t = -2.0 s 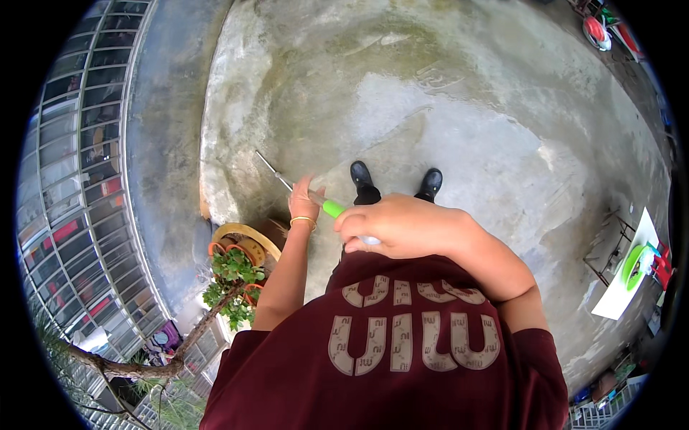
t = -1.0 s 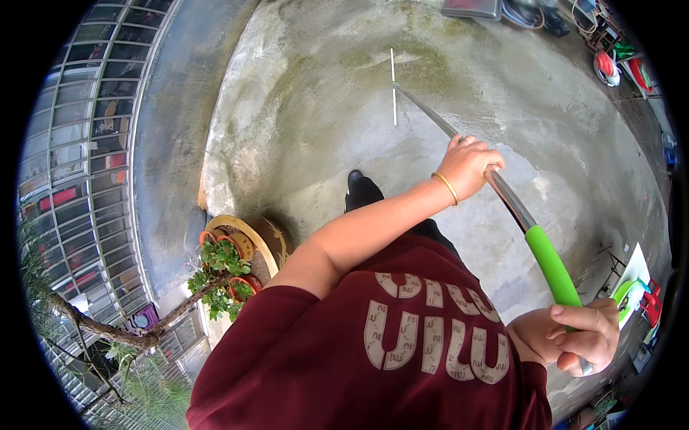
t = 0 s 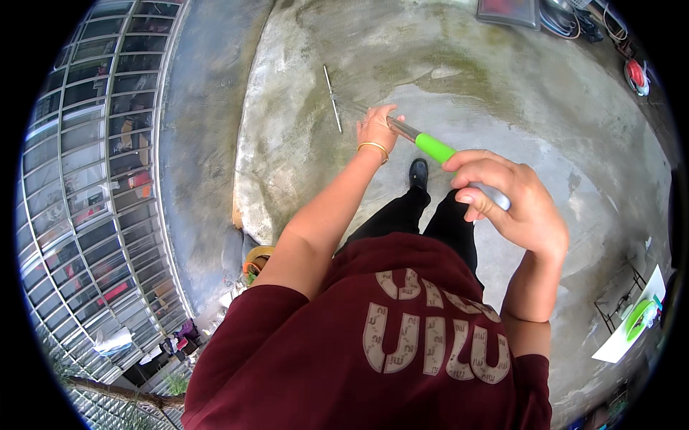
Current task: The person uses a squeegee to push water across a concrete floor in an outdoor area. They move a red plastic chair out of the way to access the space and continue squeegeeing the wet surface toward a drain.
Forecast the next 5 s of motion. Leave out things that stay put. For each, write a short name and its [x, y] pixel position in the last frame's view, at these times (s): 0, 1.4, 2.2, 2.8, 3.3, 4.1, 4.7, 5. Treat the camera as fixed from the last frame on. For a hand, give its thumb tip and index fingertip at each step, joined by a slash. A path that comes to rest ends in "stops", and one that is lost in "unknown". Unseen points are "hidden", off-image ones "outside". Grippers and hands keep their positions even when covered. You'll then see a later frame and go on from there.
floor squeegee with green grip: [398, 127] [307, 50] [468, 14] outside outside outside outside outside
left hand: [401, 118]/[394, 108] [313, 66]/[311, 57] [497, 59]/[498, 56] [408, 9]/[412, 9] [319, 10]/[321, 5] [441, 4]/[443, 3] [463, 38]/[473, 39] [417, 28]/[428, 23]
right hand: [461, 194]/[462, 187] [312, 43]/[317, 37] outside unknown

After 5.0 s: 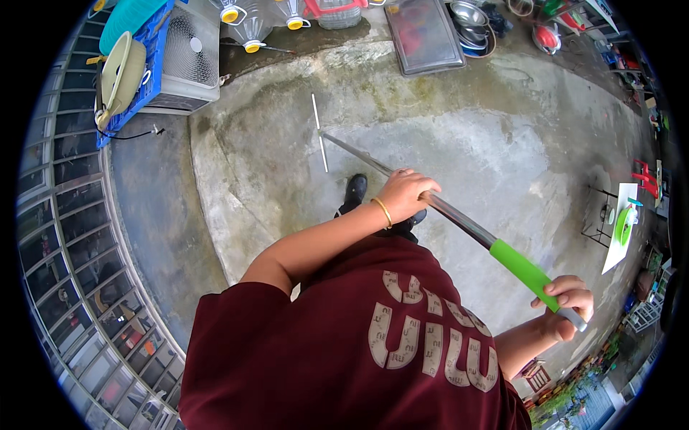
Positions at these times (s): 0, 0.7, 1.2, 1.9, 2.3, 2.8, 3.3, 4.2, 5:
floor squeegee with green grip: [435, 201] [456, 213] [575, 200] [595, 175] [608, 194] [580, 204] [630, 183] [622, 190] [651, 190]
left hand: [426, 197]/[435, 191] [425, 197]/[427, 193] [559, 193]/[560, 192] [573, 170]/[575, 171] [582, 186]/[584, 185] [541, 204]/[538, 203] [611, 180]/[613, 178] [600, 187]/[599, 182] [640, 186]/[641, 186]
right hand: [561, 340]/[558, 301] [546, 274]/[552, 260] [645, 268]/[647, 266] [642, 232]/[644, 232] [648, 239]/[648, 239] [623, 206]/[625, 201] [663, 207]/[665, 204] [652, 191]/[652, 188] unknown

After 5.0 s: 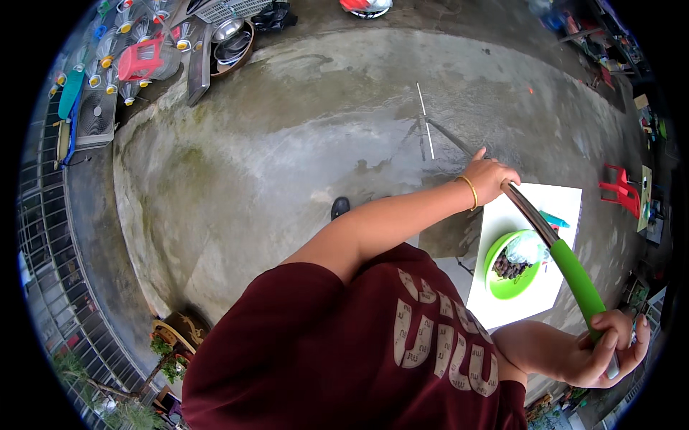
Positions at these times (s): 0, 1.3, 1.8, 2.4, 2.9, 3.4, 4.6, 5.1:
floor squeegee with green grip: [509, 190] [511, 205] [418, 148] [371, 114] [504, 121] [349, 78] [569, 94] [540, 15]
left hand: [505, 186]/[512, 185] [506, 200]/[510, 198] [408, 142]/[418, 139] [369, 124]/[373, 121] [498, 138]/[501, 139] [341, 98]/[345, 97] [550, 111]/[553, 114] [522, 34]/[527, 38]
right hand: [615, 331]/[642, 307] [605, 320]/[622, 302] [563, 236]/[561, 205] [493, 138]/[482, 125] [582, 195]/[580, 186] [452, 93]/[444, 79] [633, 137]/[629, 139] [608, 39]/[604, 42]

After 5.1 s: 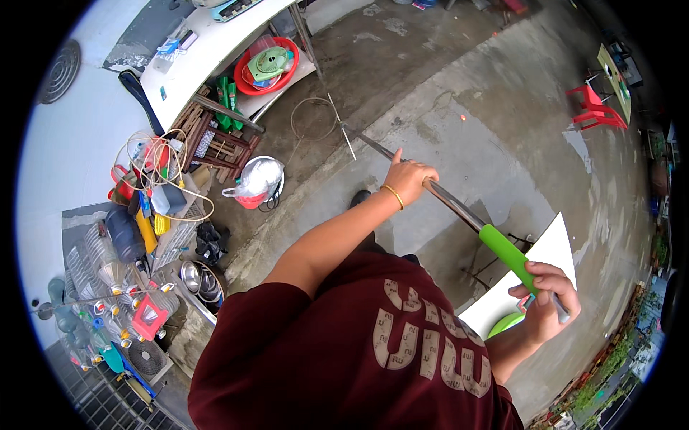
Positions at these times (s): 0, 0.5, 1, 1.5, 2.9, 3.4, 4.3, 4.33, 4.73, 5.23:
floor squeegee with green grip: [433, 187] [460, 169] [453, 100] [462, 80] [520, 84] [485, 113] [374, 259] [378, 257] [469, 187] [460, 266]
left hand: [423, 180]/[431, 181] [450, 174]/[458, 175] [436, 106]/[441, 108] [450, 103]/[455, 102] [507, 115]/[517, 114] [494, 124]/[496, 125] [407, 247]/[417, 254] [414, 241]/[423, 248] [510, 134]/[521, 134] [466, 218]/[479, 223]
right hand: [544, 290]/[538, 280] [569, 254]/[563, 249] [545, 167]/[537, 161] [562, 114]/[557, 114] [585, 91]/[579, 97] [532, 85]/[564, 84] [361, 267]/[362, 262] [367, 263]/[367, 259] [458, 188]/[433, 205] [450, 266]/[445, 263]

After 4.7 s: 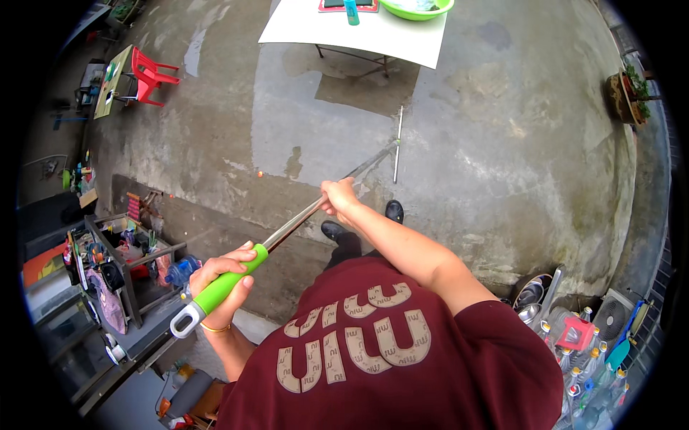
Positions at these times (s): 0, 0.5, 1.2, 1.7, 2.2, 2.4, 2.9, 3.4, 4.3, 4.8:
floor squeegee with green grip: [319, 204] [393, 152] [393, 150] [346, 181] [353, 196] [286, 207] [188, 225] [262, 215] [126, 249] [185, 270]
left hand: [257, 275]/[247, 267] [351, 237]/[345, 222] [380, 189]/[374, 177] [334, 241]/[325, 231] [320, 238]/[316, 226] [249, 254]/[242, 243] [175, 275]/[167, 270] [206, 250]/[204, 243] [110, 284]/[106, 278] [150, 286]/[150, 280]
right hand: [325, 185]/[356, 183] [398, 134]/[399, 141] [393, 135]/[399, 135] [346, 162]/[368, 153] [370, 175]/[369, 178] [311, 185]/[310, 190] [205, 206]/[208, 212] [300, 199]/[300, 202] [139, 235]/[142, 243] [218, 255]/[217, 261]

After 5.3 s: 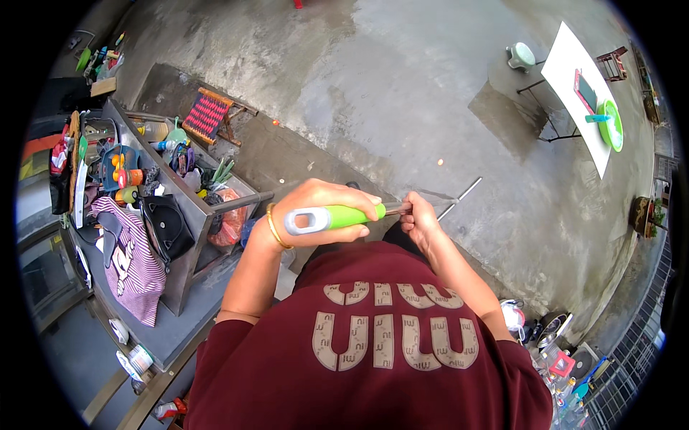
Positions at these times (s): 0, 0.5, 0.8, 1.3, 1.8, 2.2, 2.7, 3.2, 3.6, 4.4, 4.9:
floor squeegee with green grip: [398, 209] [280, 144] [398, 101] [536, 142] [523, 100] [429, 33] outside outside outside [393, 55] [308, 4]
left hand: [363, 234]/[372, 217] [239, 223]/[235, 202] [358, 142]/[362, 121] [542, 138]/[543, 129] [522, 93]/[527, 85] [405, 22]/[412, 9] outside outside outside [387, 91]/[377, 84] [312, 35]/[313, 28]
right hand: [406, 198]/[406, 205] [284, 131]/[285, 147] [395, 97]/[396, 109] [526, 145]/[526, 149] [515, 105]/[517, 110] [420, 42]/[420, 53] [362, 1]/[365, 17] unknown

